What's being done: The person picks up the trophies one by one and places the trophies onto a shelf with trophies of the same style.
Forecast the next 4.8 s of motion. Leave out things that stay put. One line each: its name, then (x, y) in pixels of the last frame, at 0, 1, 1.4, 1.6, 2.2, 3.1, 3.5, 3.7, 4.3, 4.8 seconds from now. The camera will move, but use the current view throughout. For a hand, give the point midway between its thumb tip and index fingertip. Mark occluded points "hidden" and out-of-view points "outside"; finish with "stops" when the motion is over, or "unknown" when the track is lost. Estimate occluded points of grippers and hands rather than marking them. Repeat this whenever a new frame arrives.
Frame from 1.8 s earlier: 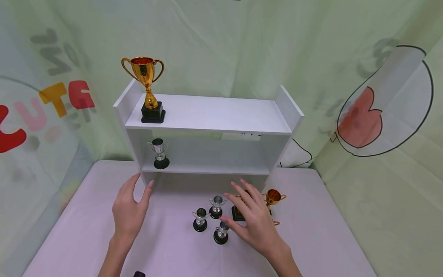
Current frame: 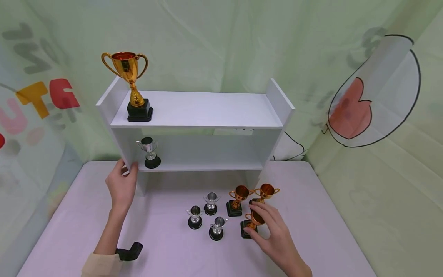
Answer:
gold trophy with black base: (253, 225) (254, 223) (254, 223) (254, 224) (255, 222) (253, 211) (250, 201) (246, 195) (238, 185) (235, 174)
right hand: (258, 217) (266, 216) (266, 216) (267, 216) (267, 214) (265, 202) (262, 192) (258, 187) (250, 175) (247, 163)

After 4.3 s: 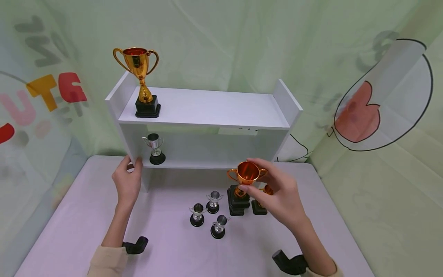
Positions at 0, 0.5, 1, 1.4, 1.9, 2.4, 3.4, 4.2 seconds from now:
gold trophy with black base: (244, 185) (241, 173) (232, 162) (227, 144) (222, 125) (210, 109) (191, 87) (189, 86)
right hand: (255, 175) (254, 163) (246, 150) (241, 130) (234, 108) (219, 88) (199, 65) (206, 68)

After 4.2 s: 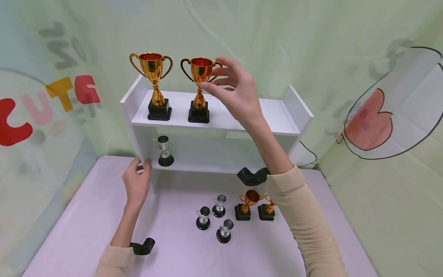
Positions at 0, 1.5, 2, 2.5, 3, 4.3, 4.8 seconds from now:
right hand: (219, 73) (254, 130) (257, 166) (257, 181) (256, 190) (255, 193) (255, 197)

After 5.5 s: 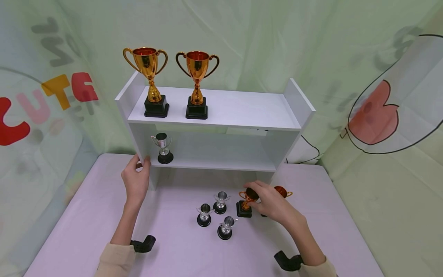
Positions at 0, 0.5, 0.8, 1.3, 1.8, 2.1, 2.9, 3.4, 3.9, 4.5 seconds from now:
gold trophy with black base: (247, 202) (246, 201) (246, 201) (249, 199) (253, 196) (256, 192) (258, 171) (253, 148) (250, 114) (240, 86)
right hand: (257, 195) (253, 194) (253, 194) (257, 192) (263, 188) (267, 185) (271, 162) (267, 135) (261, 97) (251, 67)

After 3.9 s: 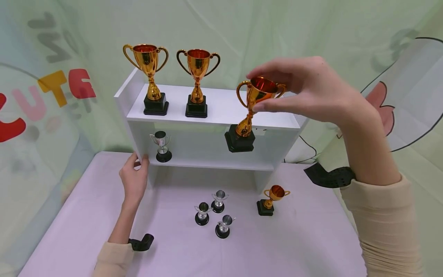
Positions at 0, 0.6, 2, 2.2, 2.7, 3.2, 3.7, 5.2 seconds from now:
gold trophy with black base: (251, 113) (240, 85) stops
right hand: (262, 96) (253, 66) (255, 66) (262, 69) (279, 77) (295, 89) (301, 119) (287, 178)

